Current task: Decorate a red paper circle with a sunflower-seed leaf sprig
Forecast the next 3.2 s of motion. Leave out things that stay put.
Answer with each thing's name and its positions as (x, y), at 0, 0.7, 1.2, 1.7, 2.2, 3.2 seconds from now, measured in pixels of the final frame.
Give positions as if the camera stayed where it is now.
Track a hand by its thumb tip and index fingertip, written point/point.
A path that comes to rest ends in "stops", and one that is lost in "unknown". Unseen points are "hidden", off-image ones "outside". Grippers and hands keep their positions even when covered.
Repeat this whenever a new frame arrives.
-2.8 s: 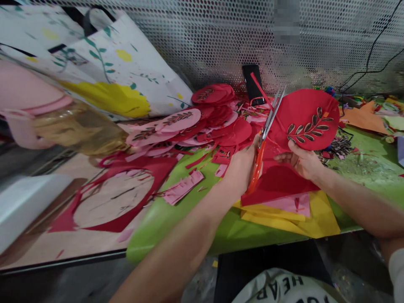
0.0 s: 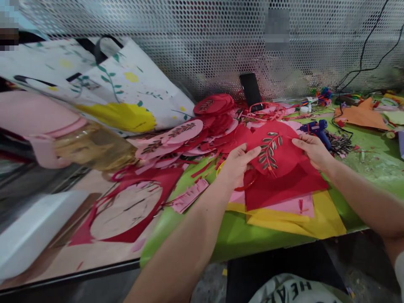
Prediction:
red paper circle with seed sprig: (275, 149) (279, 158) (273, 150) (271, 147) (270, 147) (270, 143)
right hand: (291, 141)/(292, 143) (292, 141)/(295, 141) (290, 146)/(287, 143) stops

